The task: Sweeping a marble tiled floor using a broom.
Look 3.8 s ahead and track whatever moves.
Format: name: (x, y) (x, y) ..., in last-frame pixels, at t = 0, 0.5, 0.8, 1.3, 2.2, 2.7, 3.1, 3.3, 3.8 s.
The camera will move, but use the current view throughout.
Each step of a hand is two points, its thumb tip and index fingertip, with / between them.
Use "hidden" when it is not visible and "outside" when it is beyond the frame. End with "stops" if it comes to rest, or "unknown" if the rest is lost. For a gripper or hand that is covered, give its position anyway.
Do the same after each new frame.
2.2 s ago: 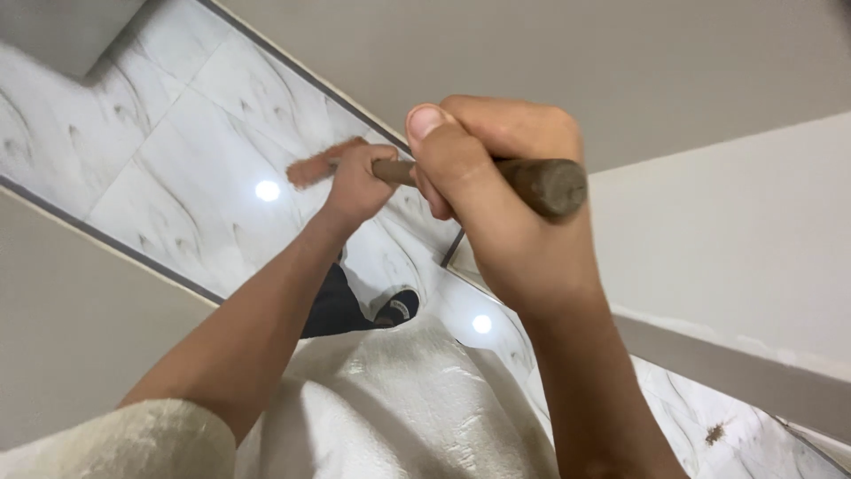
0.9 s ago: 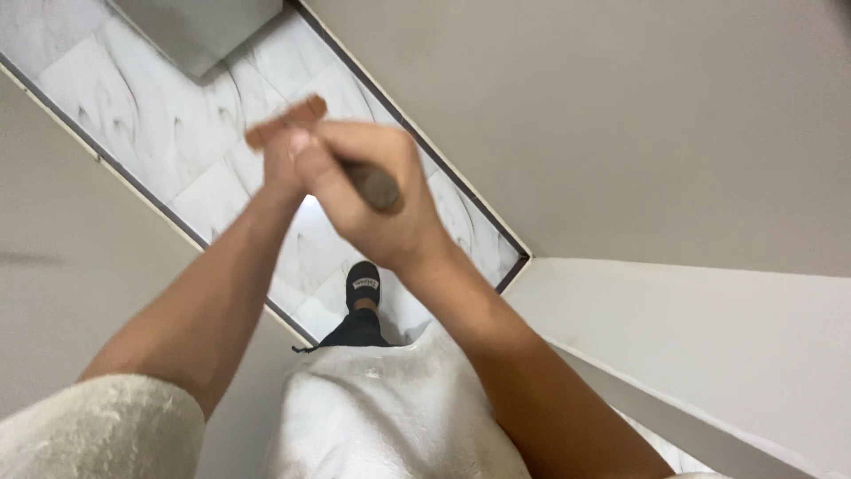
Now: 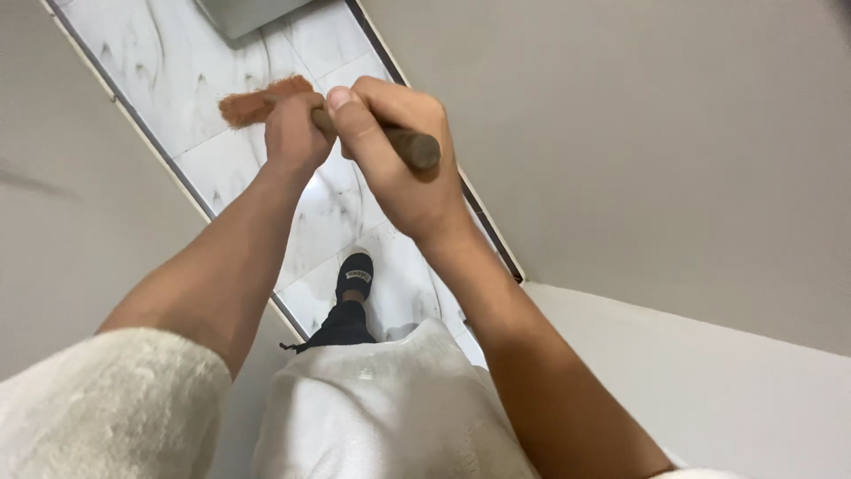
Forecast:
wooden-handled broom with orange bristles: (323, 120) (446, 219) (506, 265) (452, 270) (490, 312) (565, 374) (544, 333) (549, 373) (556, 352)
left hand: (332, 111)/(327, 122) (439, 199)/(432, 214) (478, 227)/(466, 242) (436, 237)/(422, 246) (468, 268)/(453, 278) (522, 317)/(507, 326) (519, 281)/(496, 287) (520, 327)/(501, 332) (509, 298)/(498, 296)
right hand: (339, 94)/(346, 143) (548, 171)/(544, 243) (734, 295)/(686, 344) (594, 313)/(568, 363) (651, 391)/(623, 427) outside (679, 452)/(647, 469) outside outside

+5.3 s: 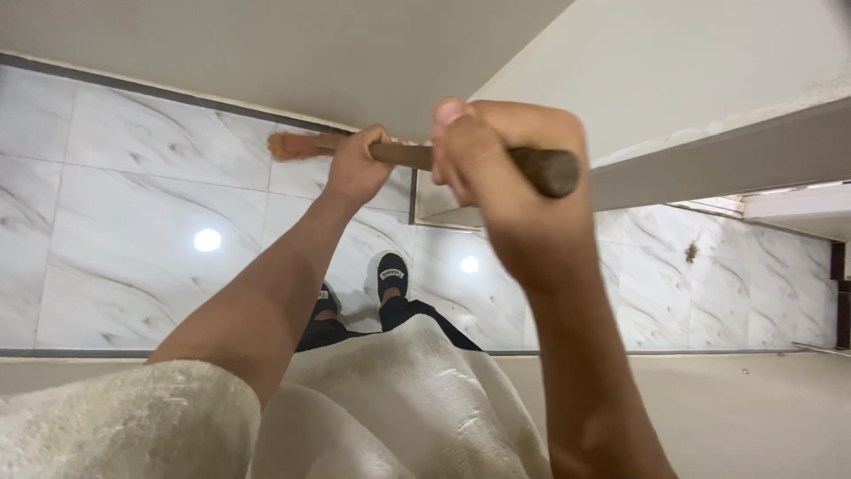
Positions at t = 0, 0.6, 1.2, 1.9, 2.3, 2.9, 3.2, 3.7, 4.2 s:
wooden-handled broom with orange bristles: (391, 153) (415, 187) (417, 206) (205, 225) (304, 254) (462, 230) (395, 258) (396, 244) (80, 340)
left hand: (405, 146)/(385, 158) (425, 187)/(410, 194) (424, 209)/(413, 216) (226, 178)/(227, 196) (283, 214)/(282, 235) (415, 201)/(415, 218) (342, 223)/(352, 240) (377, 211)/(383, 227) (99, 284)/(104, 291)
right hand: (457, 115)/(479, 208) (572, 79)/(554, 197) (506, 89)/(502, 202) (211, 237)/(240, 259) (363, 268)/(421, 266) (646, 187)/(666, 211) (529, 272)/(561, 275) (472, 206)/(541, 235) (12, 476)/(128, 426)

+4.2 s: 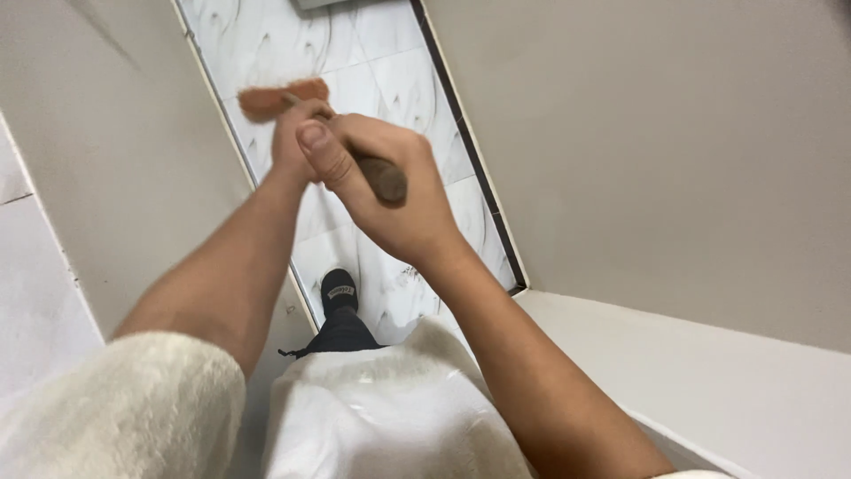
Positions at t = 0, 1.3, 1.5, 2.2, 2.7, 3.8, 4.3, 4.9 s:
wooden-handled broom with orange bristles: (326, 126) (425, 258) (471, 296) (430, 317) (512, 369) (551, 340) (552, 332) (592, 332)
left hand: (337, 119)/(330, 125) (411, 223)/(403, 240) (454, 252)/(442, 269) (412, 268)/(401, 279) (481, 309)/(471, 322) (514, 289)/(503, 297) (516, 294)/(500, 295) (555, 300)/(544, 293)
right hand: (316, 130)/(336, 182) (509, 272)/(522, 326) (602, 328)/(609, 381) (524, 395)/(515, 414) (720, 430)/(727, 476) outside/(843, 412) (754, 395)/(722, 443) (848, 459)/(762, 471)

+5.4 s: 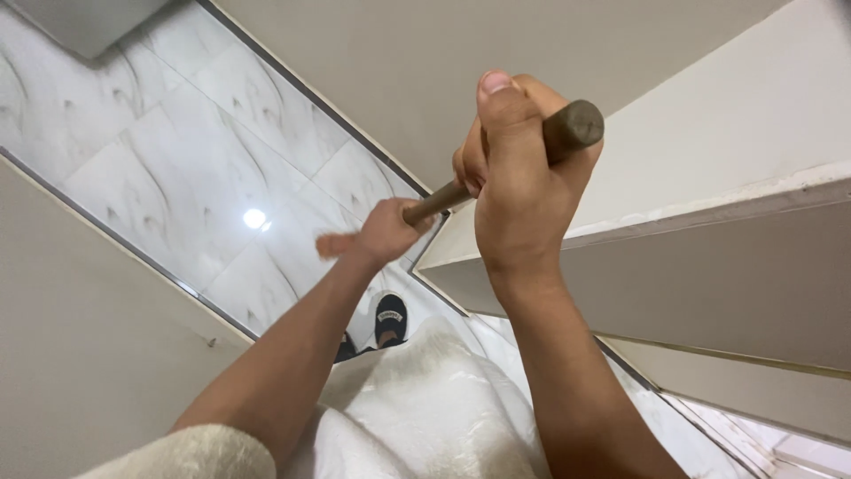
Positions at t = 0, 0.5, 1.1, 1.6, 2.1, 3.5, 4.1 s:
wooden-handled broom with orange bristles: (419, 210) (414, 203) (419, 256) (420, 198) (424, 237) (517, 327) (497, 308)
left hand: (431, 222)/(429, 220) (432, 204)/(417, 198) (426, 269)/(414, 273) (432, 192)/(425, 185) (429, 235)/(422, 240) (479, 282)/(471, 303) (466, 263)/(454, 281)
right hand: (500, 77)/(505, 163) (432, 172)/(431, 207) (481, 146)/(480, 237) (448, 200)/(439, 220) (467, 172)/(483, 239) (659, 365)/(701, 394) (638, 356)/(621, 381)

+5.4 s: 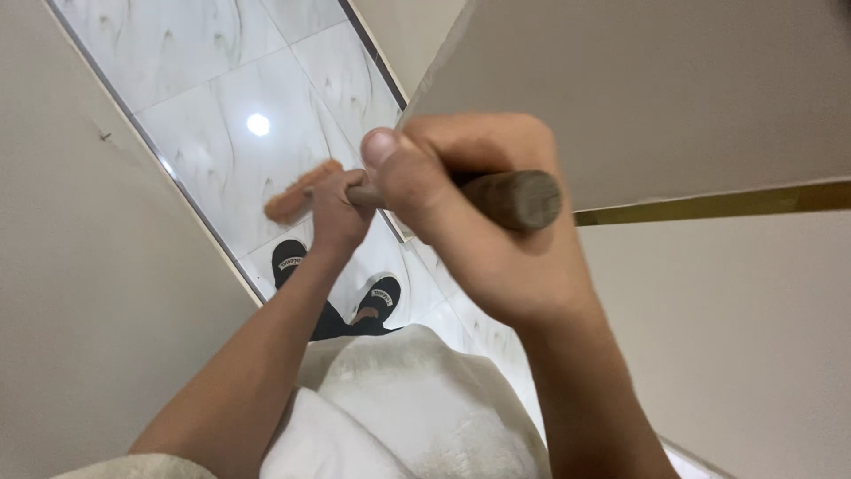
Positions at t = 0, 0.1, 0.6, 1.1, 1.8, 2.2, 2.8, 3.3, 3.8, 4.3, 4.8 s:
wooden-handled broom with orange bristles: (363, 196) (386, 208) (313, 218) (400, 236) (385, 248) (377, 257) (433, 330) (463, 376) (530, 404) (475, 418) outside
left hand: (381, 191)/(374, 197) (395, 201)/(381, 204) (317, 193)/(302, 209) (408, 221)/(393, 233) (402, 238)/(390, 244) (393, 239)/(387, 239) (431, 290)/(421, 295) (435, 301)/(430, 313) (495, 330)/(484, 341) (460, 334)/(441, 346) (490, 411)/(472, 414)
right hand: (384, 149)/(432, 237) (441, 153)/(491, 243) (371, 215)/(408, 269) (502, 165)/(527, 262) (467, 189)/(456, 282) (543, 337)/(495, 385) (570, 421)/outside outside outside outside outside

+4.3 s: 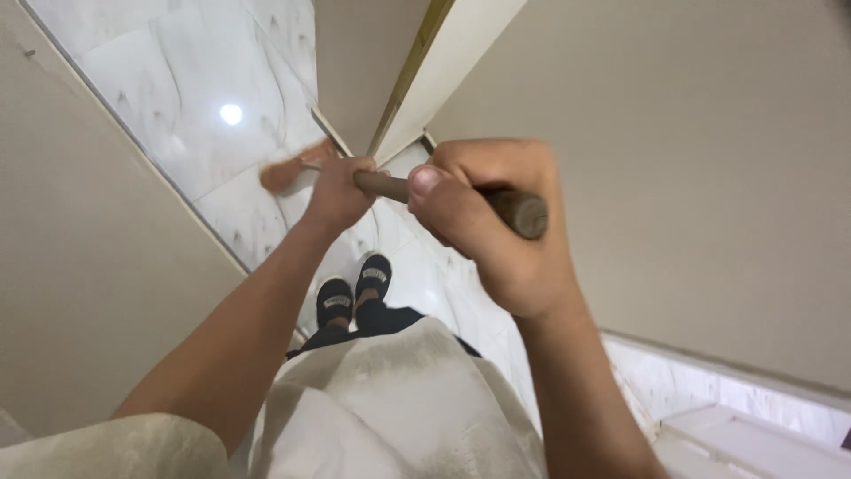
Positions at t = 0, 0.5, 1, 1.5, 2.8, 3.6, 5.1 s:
wooden-handled broom with orange bristles: (374, 184) (399, 230) (374, 266) (548, 343) (537, 367) (569, 396) outside
left hand: (387, 173)/(369, 189) (416, 231)/(400, 240) (376, 222)/(356, 244) (498, 281)/(486, 295) (500, 294)/(488, 297) (503, 315)/(495, 333) (607, 445)/(593, 448)
right hand: (428, 179)/(462, 239) (539, 161)/(563, 271) (443, 315)/(481, 347) (771, 420)/(762, 457) outside outside outside

